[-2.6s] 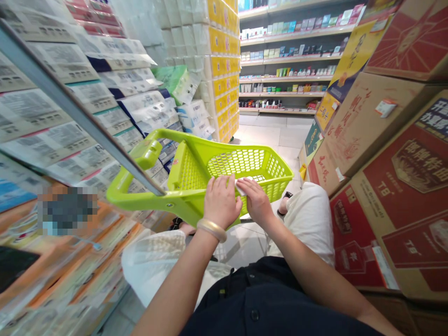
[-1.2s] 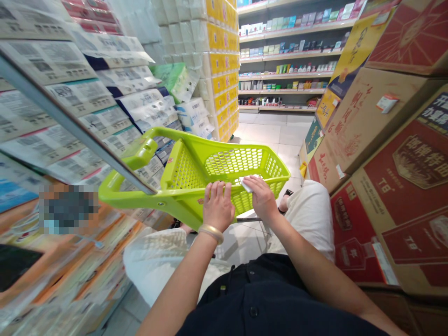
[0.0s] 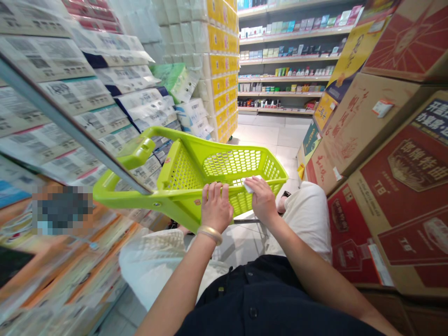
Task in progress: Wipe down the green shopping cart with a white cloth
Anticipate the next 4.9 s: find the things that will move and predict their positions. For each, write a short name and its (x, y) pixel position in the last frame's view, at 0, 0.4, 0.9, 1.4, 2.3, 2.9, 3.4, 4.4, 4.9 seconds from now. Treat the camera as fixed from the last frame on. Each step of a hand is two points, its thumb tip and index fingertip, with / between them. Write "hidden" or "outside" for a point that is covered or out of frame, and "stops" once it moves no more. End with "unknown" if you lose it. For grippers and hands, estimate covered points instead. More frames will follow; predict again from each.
white cloth: (249, 185) (258, 182) (255, 183) (252, 185) (260, 180) (251, 185) (251, 186) (250, 186) (256, 185)
right hand: (256, 190)/(243, 181) (262, 188)/(250, 179) (260, 189)/(248, 180) (259, 191)/(246, 181) (264, 188)/(252, 179) (259, 191)/(247, 183) (259, 192)/(246, 183) (259, 191)/(247, 183) (265, 190)/(253, 181)

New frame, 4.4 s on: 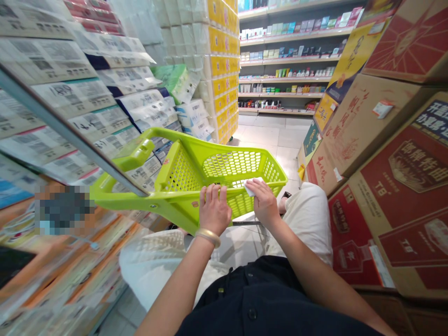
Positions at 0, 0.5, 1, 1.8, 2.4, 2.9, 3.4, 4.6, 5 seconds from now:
green shopping cart: (204, 177) (204, 177) (204, 177) (206, 177) (208, 170) (215, 170) (219, 170) (220, 165) (222, 165)
white cloth: (250, 187) (256, 186) (253, 186) (277, 179) (276, 182) (266, 192) (272, 193) (243, 206) (255, 204)
left hand: (226, 205)/(226, 188) (226, 205)/(225, 188) (226, 205)/(226, 187) (228, 204)/(228, 187) (221, 198)/(223, 181) (235, 204)/(236, 181) (244, 207)/(251, 182) (245, 216)/(238, 190) (241, 214)/(236, 195)
right hand: (259, 192)/(247, 184) (265, 191)/(253, 182) (261, 192)/(249, 183) (283, 186)/(272, 177) (282, 188)/(271, 180) (274, 197)/(261, 188) (279, 197)/(267, 189) (253, 212)/(240, 203) (263, 206)/(249, 199)

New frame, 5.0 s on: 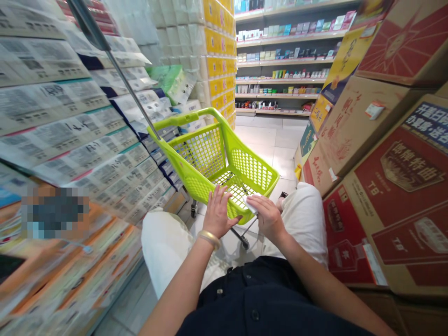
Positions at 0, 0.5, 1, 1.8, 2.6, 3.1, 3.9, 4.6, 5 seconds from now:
white cloth: (251, 205) (243, 208) (245, 203) (234, 214) (235, 213) (241, 207) (238, 210) (251, 200) (251, 202)
left hand: (238, 215)/(232, 196) (235, 216)/(225, 199) stops
right hand: (259, 207)/(245, 200) (252, 211)/(239, 206) (252, 207)/(239, 203) (247, 214)/(233, 209) (248, 215)/(235, 210) (249, 212)/(236, 206) (248, 212)/(234, 207) (256, 207)/(243, 199) (255, 208)/(242, 202)

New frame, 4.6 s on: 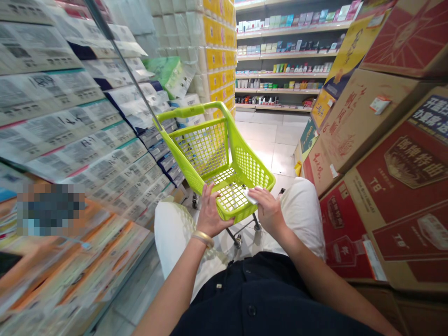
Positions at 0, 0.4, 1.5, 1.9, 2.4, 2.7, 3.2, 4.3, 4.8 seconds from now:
white cloth: (251, 197) (251, 199) (235, 211) (232, 211) (234, 211) (253, 197) (250, 200) (248, 203) (258, 195)
right hand: (256, 203)/(243, 196) (255, 205)/(242, 199) (246, 213)/(232, 210) (244, 215)/(230, 211) (246, 213)/(232, 209) (258, 204)/(245, 197) (256, 206)/(243, 200) (256, 208)/(242, 203) (262, 201)/(249, 196)

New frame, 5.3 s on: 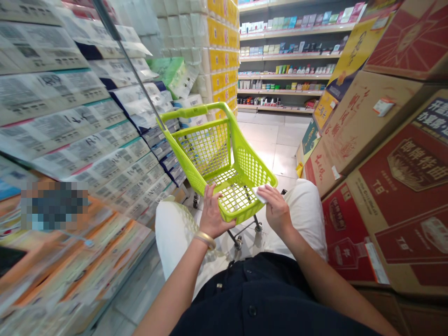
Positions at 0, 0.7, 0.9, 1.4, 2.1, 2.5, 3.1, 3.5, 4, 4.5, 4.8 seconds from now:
white cloth: (261, 195) (238, 210) (257, 197) (257, 197) (239, 210) (240, 209) (246, 204) (243, 209) (252, 204) (250, 210) (252, 209)
left hand: (232, 217)/(223, 197) (233, 218)/(223, 197) (232, 218)/(224, 197) (232, 217)/(224, 197) (233, 218)/(224, 197) (233, 218)/(224, 197) (233, 218)/(224, 197) (235, 218)/(226, 197) (226, 222)/(220, 199) (232, 223)/(232, 196) (240, 221)/(238, 215)
right hand: (264, 201)/(251, 195) (249, 213)/(236, 208) (261, 203)/(248, 197) (261, 203)/(248, 197) (250, 213)/(236, 209) (251, 214)/(237, 209) (254, 210)/(241, 205) (252, 212)/(239, 207) (262, 208)/(248, 203) (259, 215)/(245, 211) (261, 215)/(247, 211)

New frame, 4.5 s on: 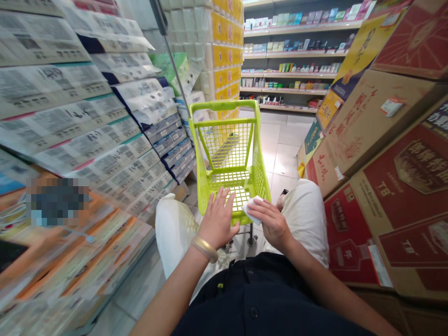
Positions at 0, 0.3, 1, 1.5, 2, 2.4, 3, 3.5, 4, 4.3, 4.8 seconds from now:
white cloth: (252, 209) (255, 208) (256, 196) (256, 196) (253, 204) (252, 201) (250, 203) (251, 212) (247, 213) (246, 215) (247, 203)
left hand: (234, 222)/(234, 195) (242, 220)/(239, 214) (233, 219)/(231, 218) (232, 219)/(230, 217) (231, 220)/(229, 218) (231, 220)/(229, 218) (230, 220)/(228, 218) (228, 220)/(226, 219) stops
right hand: (261, 215)/(247, 211) (264, 214)/(250, 210) (264, 204)/(251, 200) (258, 202)/(251, 195) (258, 215)/(245, 208) (254, 210)/(246, 206) (253, 211)/(243, 206) (258, 210)/(242, 213) (256, 213)/(241, 208) (252, 219)/(238, 213) (254, 208)/(239, 203)

